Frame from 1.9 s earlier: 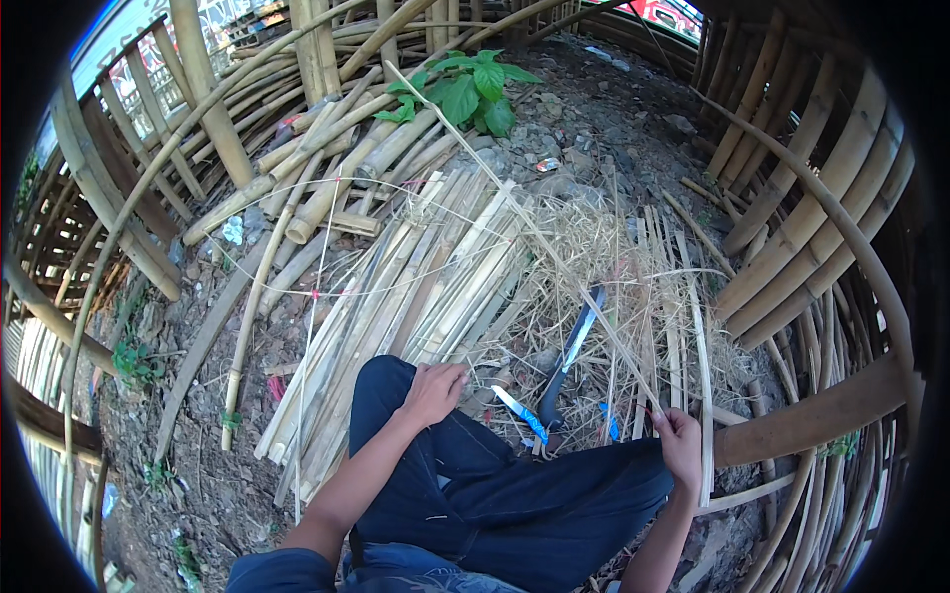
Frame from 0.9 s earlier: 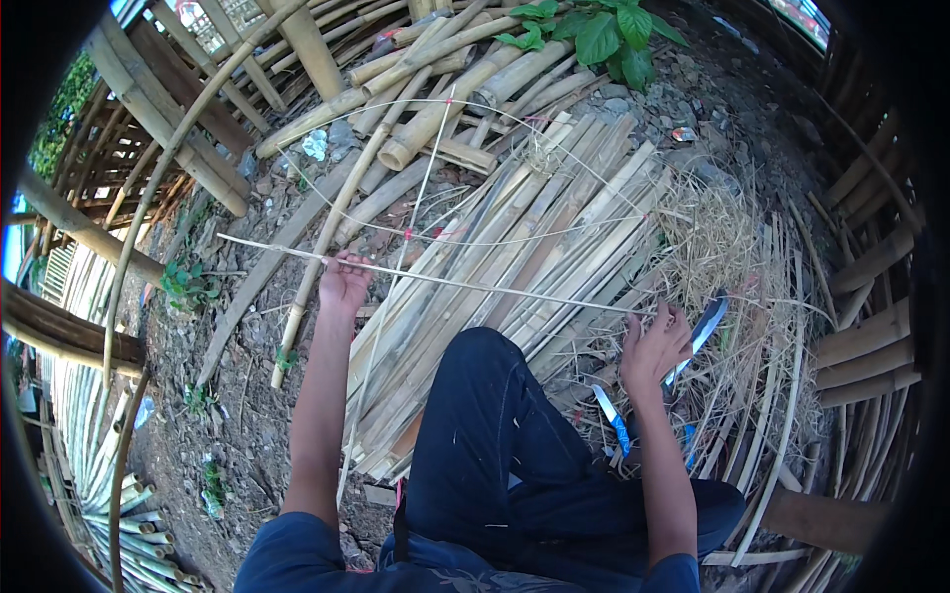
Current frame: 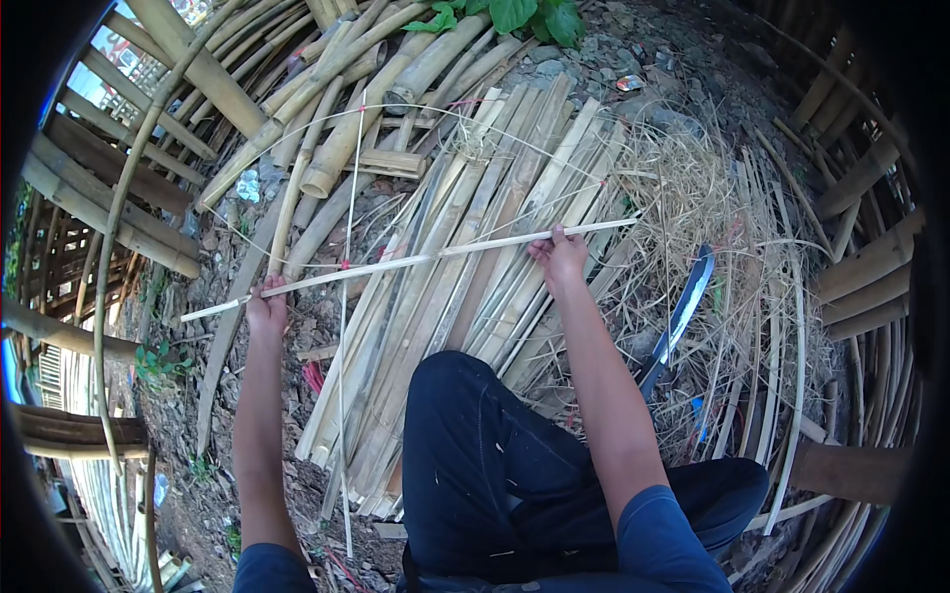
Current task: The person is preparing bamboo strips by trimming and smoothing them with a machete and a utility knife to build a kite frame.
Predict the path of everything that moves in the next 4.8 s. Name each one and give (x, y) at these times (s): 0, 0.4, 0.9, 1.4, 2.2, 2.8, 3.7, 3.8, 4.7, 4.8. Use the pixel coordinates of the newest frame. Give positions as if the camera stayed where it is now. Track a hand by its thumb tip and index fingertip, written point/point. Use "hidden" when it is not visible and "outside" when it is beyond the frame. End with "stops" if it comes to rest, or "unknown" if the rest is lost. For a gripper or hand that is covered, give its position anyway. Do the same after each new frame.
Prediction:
thin bamboo strip: (408, 261) (403, 275) (398, 325) (397, 352) (393, 363) (391, 373) (394, 367) stops
left hand: (253, 289)/(267, 278) (261, 280)/(241, 288) (254, 299)/(239, 289) (259, 310)/(250, 294) (263, 323)/(251, 303) (265, 329)/(255, 309) (265, 322)/(258, 303) stops
right hand: (560, 225)/(559, 229) (563, 239)/(576, 239) (536, 269)/(566, 262) (525, 284)/(559, 270) (521, 277)/(547, 261) stops

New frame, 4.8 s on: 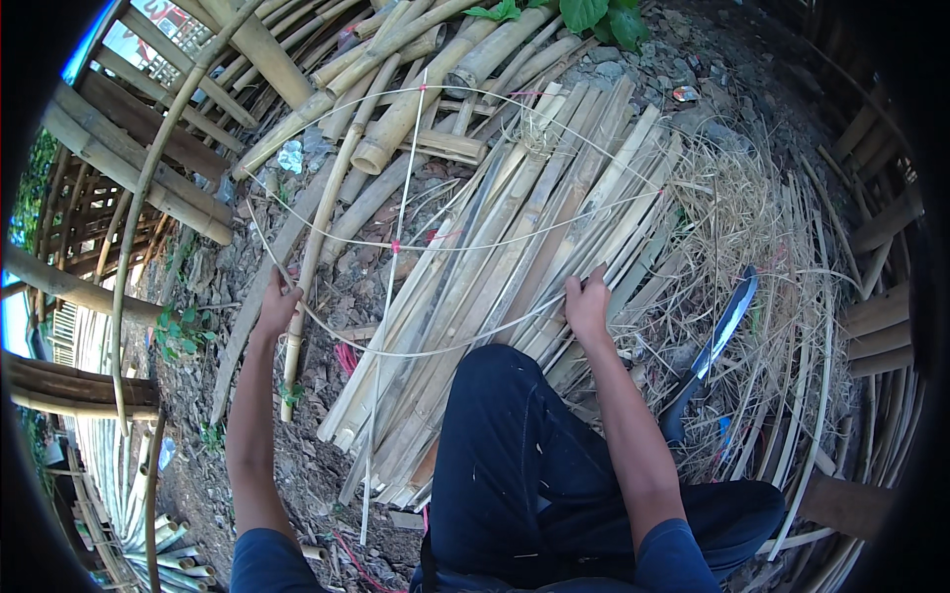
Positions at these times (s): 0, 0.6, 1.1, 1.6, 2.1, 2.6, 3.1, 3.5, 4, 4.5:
thin bamboo strip: (433, 351) (436, 346) (437, 345) (435, 341) (437, 338) (439, 332) (440, 332) (434, 334) (451, 293) (611, 340)
left hand: (298, 290)/(291, 269) (301, 287)/(294, 267) (302, 285)/(295, 265) (299, 280)/(294, 261) (301, 279)/(295, 260) (300, 273)/(295, 255) (302, 274)/(296, 254) (295, 280)/(289, 261) (279, 275)/(268, 263) (335, 334)/(273, 323)
right hand: (573, 278)/(598, 267) (576, 272)/(599, 261) (578, 271)/(601, 261) (575, 268)/(599, 259) (574, 262)/(602, 252) (575, 254)/(603, 243) (577, 255)/(604, 245) (572, 258)/(603, 247) (613, 261)/(631, 253) (734, 322)/(729, 311)

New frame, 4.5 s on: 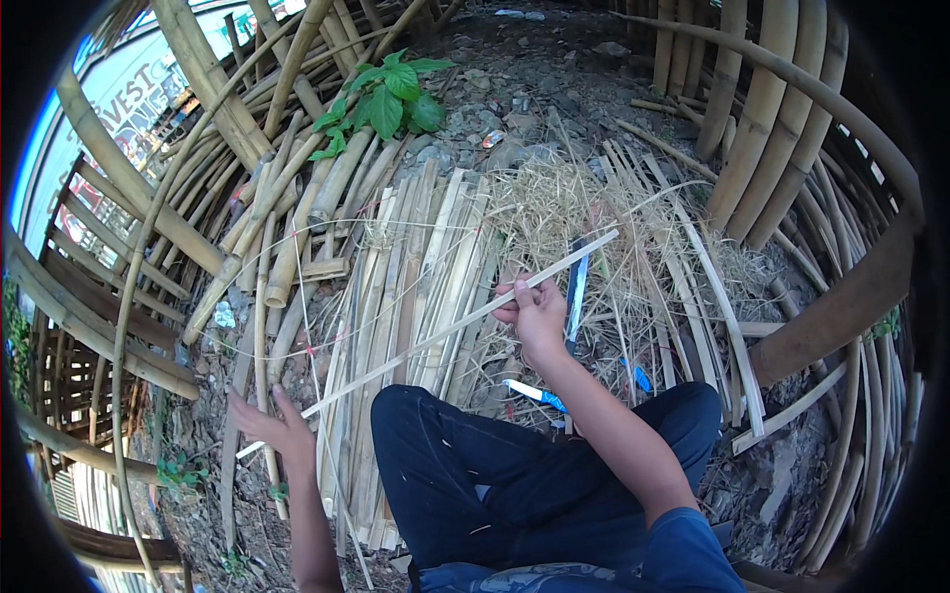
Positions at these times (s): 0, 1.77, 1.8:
thin bamboo strip: (438, 337) (399, 470) (399, 472)
left hand: (273, 391)/(237, 392) (454, 417)/(445, 428) (452, 417)/(442, 428)
right hand: (524, 279)/(520, 275) (516, 346)/(492, 366) (520, 342)/(499, 361)

